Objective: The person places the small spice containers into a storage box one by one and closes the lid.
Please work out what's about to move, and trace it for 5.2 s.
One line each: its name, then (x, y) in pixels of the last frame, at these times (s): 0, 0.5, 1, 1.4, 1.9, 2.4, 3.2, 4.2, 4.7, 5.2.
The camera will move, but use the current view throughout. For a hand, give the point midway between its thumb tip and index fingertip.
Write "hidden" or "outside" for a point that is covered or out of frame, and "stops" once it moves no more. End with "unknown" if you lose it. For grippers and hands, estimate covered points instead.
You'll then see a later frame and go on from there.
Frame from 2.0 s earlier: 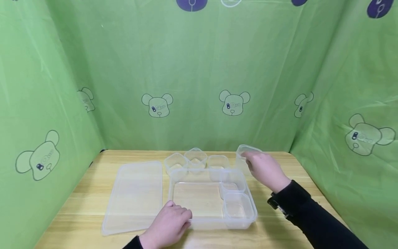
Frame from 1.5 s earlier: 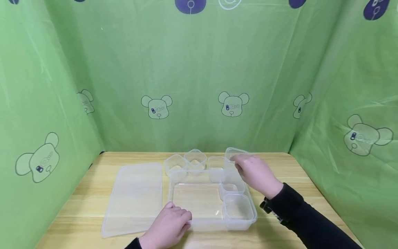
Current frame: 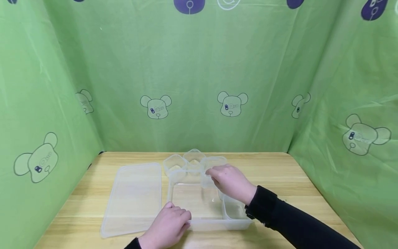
small clear square container: (213, 172) (211, 176) (209, 181) (207, 183) stops
right hand: (220, 174) (218, 178) (217, 182) (217, 186) (217, 188) (218, 191) (217, 191) (228, 184) (238, 181) (246, 181)

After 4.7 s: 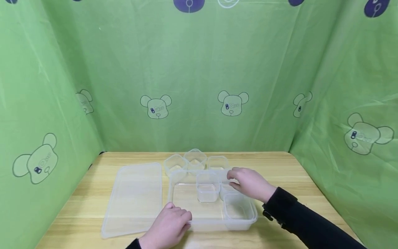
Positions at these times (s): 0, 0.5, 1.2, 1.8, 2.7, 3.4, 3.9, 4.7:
left hand: (200, 222) (199, 222) (199, 222) (199, 222) (197, 213) (182, 178) (180, 170) (182, 173)
right hand: (238, 181) (247, 181) (251, 185) (253, 187) stops

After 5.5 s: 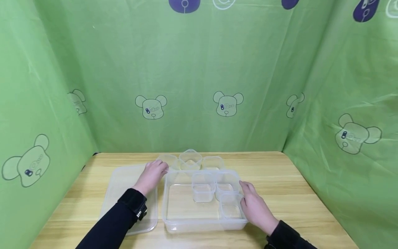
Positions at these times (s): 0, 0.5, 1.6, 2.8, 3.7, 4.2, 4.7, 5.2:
small clear square container: (167, 167) (162, 163) (169, 160) (178, 182) (179, 186) stops
left hand: (178, 170) (176, 168) (186, 168) (193, 187) stops

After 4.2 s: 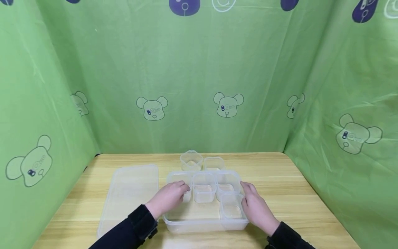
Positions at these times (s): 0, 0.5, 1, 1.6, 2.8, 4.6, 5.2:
left hand: (195, 191) (196, 192) (197, 190) (194, 178) (198, 159) (197, 163) (195, 160)

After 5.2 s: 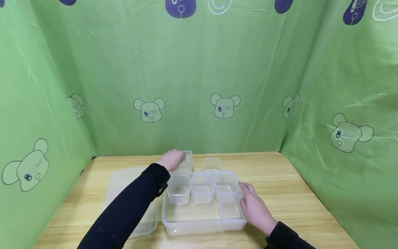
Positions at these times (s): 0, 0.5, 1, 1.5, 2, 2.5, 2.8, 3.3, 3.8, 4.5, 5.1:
small clear square container: (183, 163) (180, 160) (185, 161) (195, 173) (201, 183) (202, 193) (202, 199) (203, 204) (205, 207) stops
left hand: (193, 161) (190, 158) (197, 163) (207, 177) (209, 187) (214, 198) (215, 204) (217, 211) (219, 215) (222, 216) (223, 217)

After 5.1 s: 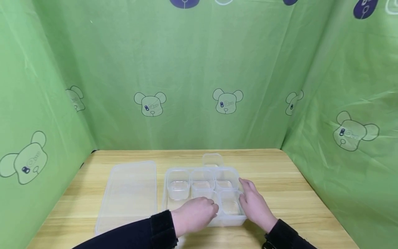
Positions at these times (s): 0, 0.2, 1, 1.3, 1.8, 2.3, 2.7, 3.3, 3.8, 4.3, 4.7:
small clear square container: (213, 163) (213, 163) (213, 163) (213, 163) (213, 163) (213, 163) (213, 163) (212, 163) (209, 162) (203, 162) (199, 162)
left hand: (224, 214) (223, 213) (221, 198) (221, 185) (218, 167) (215, 154) (212, 155) (214, 163) (213, 163) (210, 164) (209, 164)

